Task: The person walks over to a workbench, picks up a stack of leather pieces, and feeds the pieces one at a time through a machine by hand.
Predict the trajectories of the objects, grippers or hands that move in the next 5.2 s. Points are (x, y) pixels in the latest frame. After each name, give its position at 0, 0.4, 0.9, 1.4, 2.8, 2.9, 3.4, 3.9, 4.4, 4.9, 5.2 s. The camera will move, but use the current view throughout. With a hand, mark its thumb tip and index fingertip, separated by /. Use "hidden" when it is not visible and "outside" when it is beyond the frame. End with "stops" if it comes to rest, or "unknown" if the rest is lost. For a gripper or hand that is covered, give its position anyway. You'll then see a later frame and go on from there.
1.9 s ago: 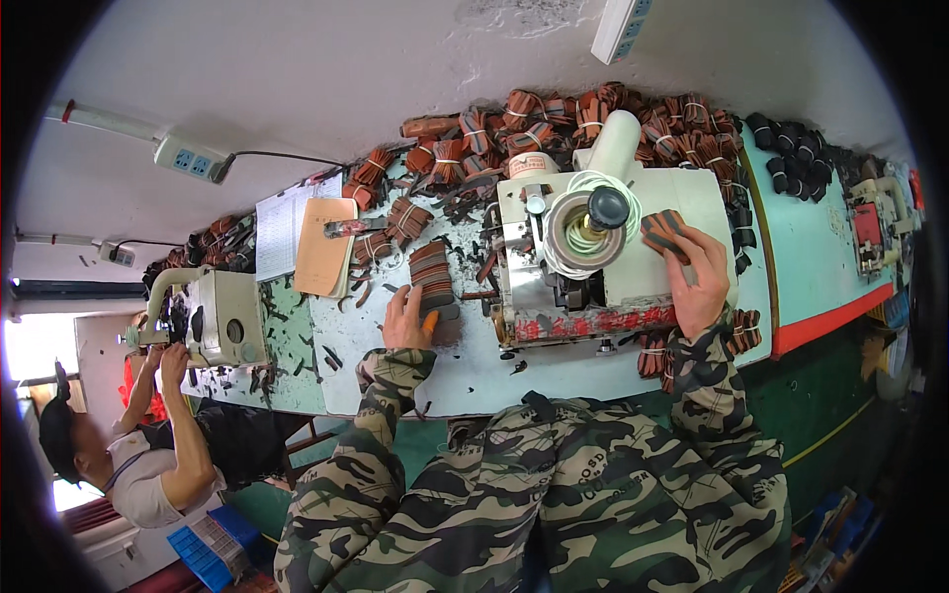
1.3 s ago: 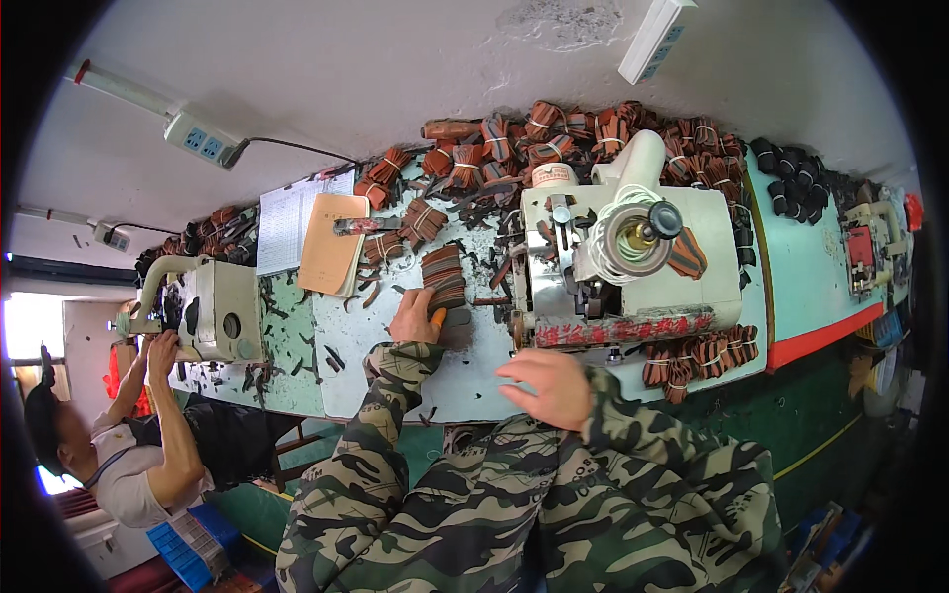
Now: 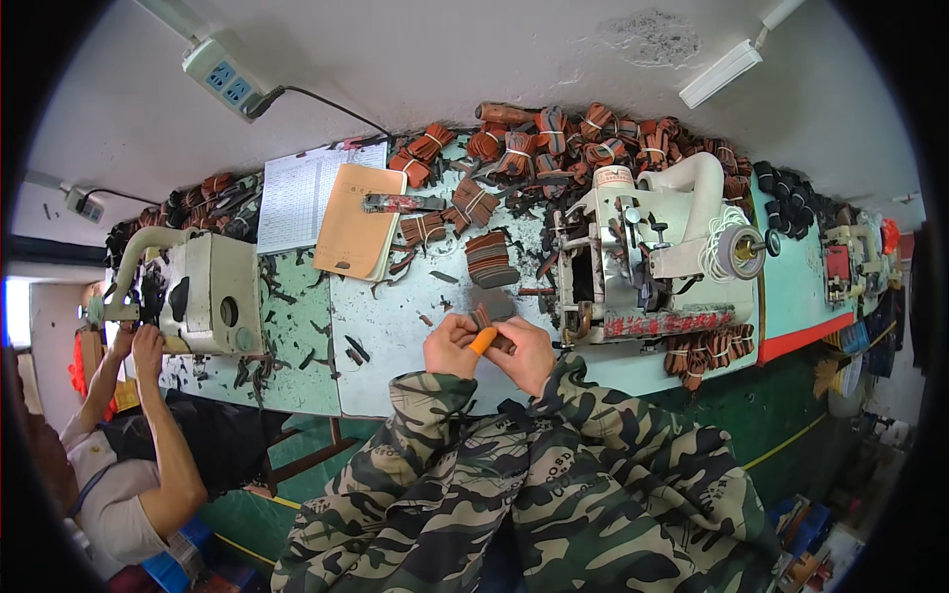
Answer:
stack of brown and grey leather pieces: (483, 326) (482, 343) (497, 349) (513, 329) (647, 338) (647, 330) (648, 326) (635, 327) (618, 308) (631, 314) (633, 310)
left hand: (488, 333)/(478, 328) (469, 345)/(466, 343) (489, 347)/(489, 337) (478, 329)/(480, 321) (618, 356)/(618, 324) (613, 345)/(617, 317) (623, 318)/(623, 312) (616, 301)/(620, 318) (604, 277)/(601, 288) (604, 287)/(606, 296) (604, 294)/(603, 302)
right hand: (489, 348)/(493, 326) (487, 352)/(487, 348) (502, 354)/(504, 343) (518, 342)/(508, 334) (638, 344)/(639, 317) (643, 335)/(654, 304) (646, 323)/(635, 309) (632, 319)/(629, 317) (653, 307)/(651, 298) stops

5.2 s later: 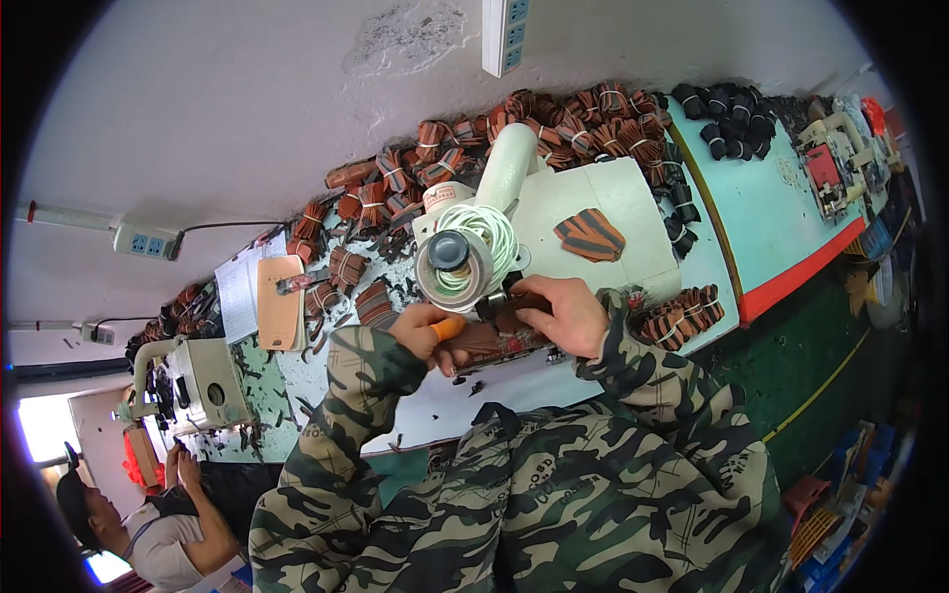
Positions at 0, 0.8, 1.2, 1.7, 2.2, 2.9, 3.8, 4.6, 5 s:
stack of brown and grey leather pieces: (480, 334) (486, 328) (509, 327) (500, 351) (493, 369) (494, 352) (469, 333) (484, 337) (478, 327)
left hand: (463, 319)/(472, 326) (448, 316)/(459, 324) (448, 316)/(458, 323) (519, 391)/(496, 352) (492, 375)/(478, 350) (479, 356)/(494, 348) (453, 310)/(468, 319) (455, 315)/(469, 327) (444, 317)/(457, 325)
right hand: (524, 313)/(520, 301) (532, 316)/(525, 304) (529, 319)/(524, 306) (504, 355)/(501, 331) (488, 370)/(493, 329) (504, 350)/(501, 339) (522, 316)/(520, 306) (513, 319)/(509, 300) (523, 317)/(519, 302)

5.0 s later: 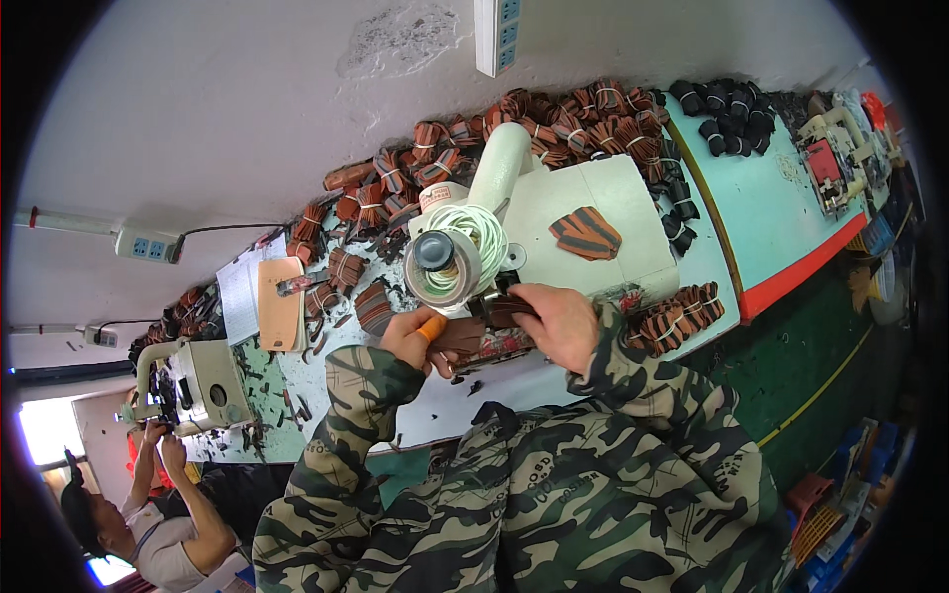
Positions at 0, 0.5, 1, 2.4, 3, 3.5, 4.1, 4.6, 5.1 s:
stack of brown and grey leather pieces: (474, 328) (486, 320) (499, 318) (603, 224) stops
stack of brown and grey leather pieces: (375, 316) (375, 316) (375, 316) (375, 316) (371, 321) (364, 327) (503, 364) (556, 303) (577, 306)
left hand: (440, 317)/(454, 325) (435, 314)/(451, 319) (438, 315)/(452, 323) (382, 336)/(360, 304) (382, 338)/(369, 318) (377, 335)/(366, 321) (517, 375)/(500, 354) (558, 305)/(542, 306) (558, 311)/(551, 302)
right hand: (519, 317)/(515, 302) (519, 318)/(513, 299) (515, 321)/(508, 301) (607, 251)/(615, 228) (617, 251)/(625, 228) (617, 263)/(620, 246) (551, 354)/(543, 329) (557, 330)/(563, 294) (574, 320)/(568, 307)

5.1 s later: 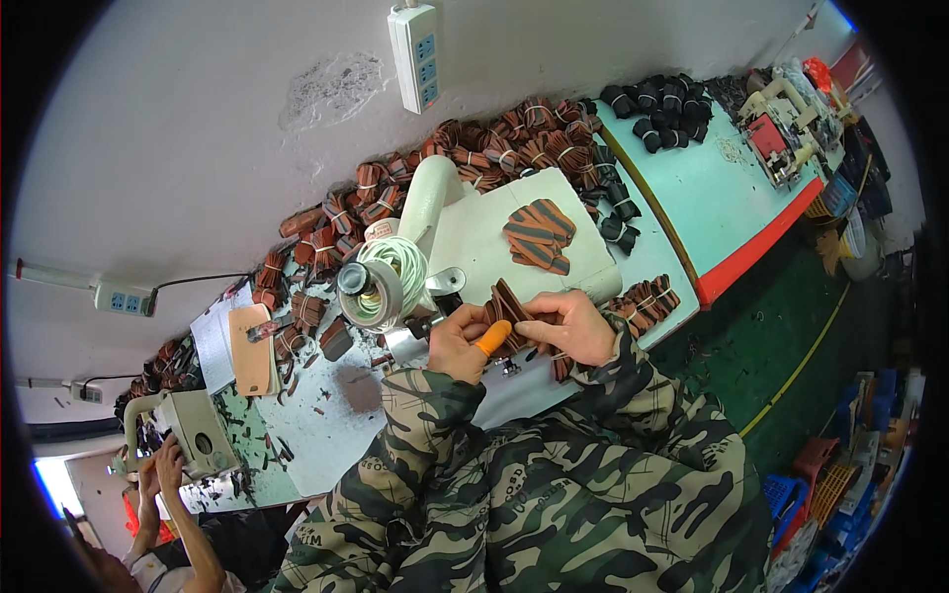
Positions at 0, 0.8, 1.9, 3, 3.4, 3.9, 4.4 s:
stack of brown and grey leather pieces: (509, 313) (517, 296) (492, 351) (432, 370) (428, 364) (431, 356) (433, 350)
left hand: (505, 324)/(499, 317) (502, 308)/(486, 256) (492, 369)/(484, 341) (403, 350)/(432, 360) (401, 337)/(417, 349) (405, 335)/(420, 343) (399, 335)/(412, 343)
right hand: (522, 330)/(516, 319) (524, 317)/(526, 287) (494, 355)/(491, 328) (446, 353)/(449, 354) (460, 338)/(459, 326) (471, 334)/(465, 324) (470, 333)/(464, 318)

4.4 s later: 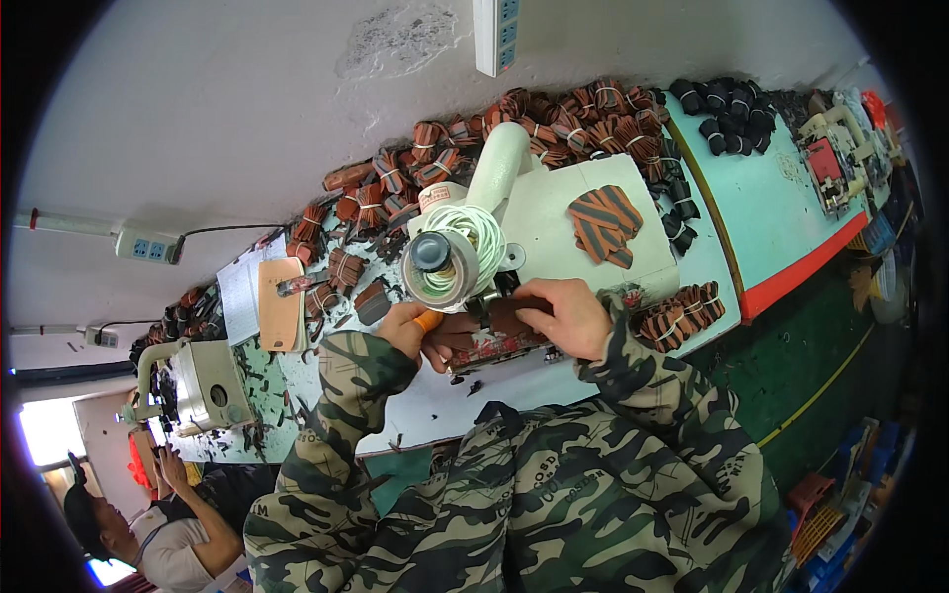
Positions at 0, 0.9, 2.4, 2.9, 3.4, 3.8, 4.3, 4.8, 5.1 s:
stack of brown and grey leather pieces: (477, 326) (495, 324) (499, 345) (481, 356) (485, 348) (463, 345) (470, 335) (467, 330) (474, 326)
left hand: (444, 306)/(455, 316) (440, 309)/(455, 317) (504, 365)/(485, 328) (488, 359)/(476, 336) (463, 344)/(488, 335) (438, 320)/(460, 333) (450, 310)/(465, 319) (443, 311)/(454, 318) (440, 311)/(452, 319)
right hand: (520, 313)/(515, 297) (525, 317)/(519, 300) (489, 367)/(497, 343) (476, 381)/(494, 314) (499, 344)/(493, 330) (499, 335)/(500, 326) (511, 324)/(506, 314) (516, 318)/(512, 305) (517, 317)/(513, 307)

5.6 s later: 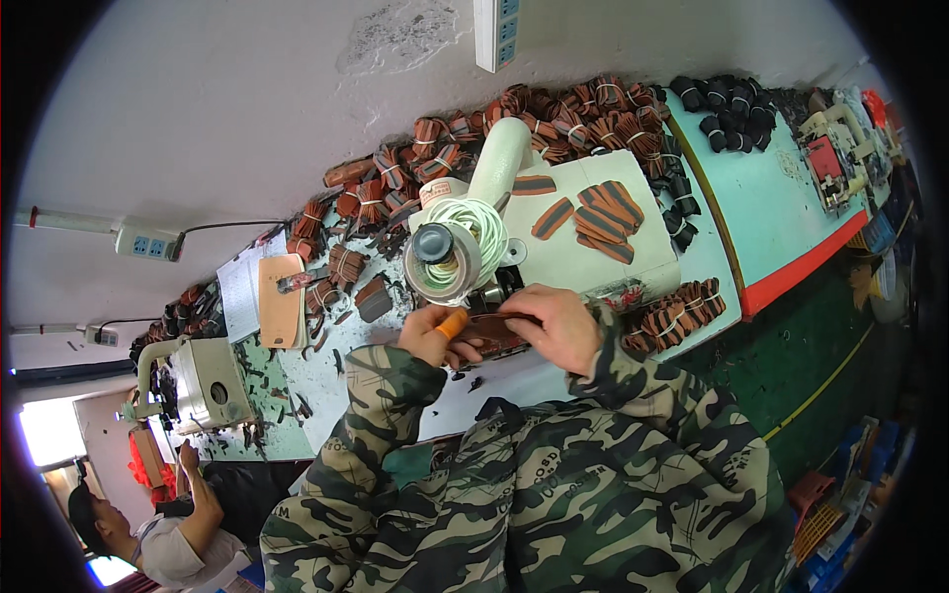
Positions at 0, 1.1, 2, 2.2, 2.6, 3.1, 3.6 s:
stack of brown and grey leather pieces: (495, 328) (505, 324) (580, 252) (593, 244) stops
stack of brown and grey leather pieces: (374, 299) (374, 299) (374, 299) (376, 300) (374, 311) (500, 382) (575, 293)
left hand: (450, 310)/(463, 317) (457, 312)/(469, 322) (382, 324)/(362, 287) (383, 319)/(366, 287) (385, 326)/(372, 311) (493, 403)/(497, 375) (536, 352)/(528, 331)
right hand: (513, 325)/(506, 310) (518, 324)/(509, 308) (581, 273)/(587, 234) (597, 263)/(597, 234) (601, 259)/(607, 226) (504, 395)/(506, 369) (570, 314)/(577, 291)

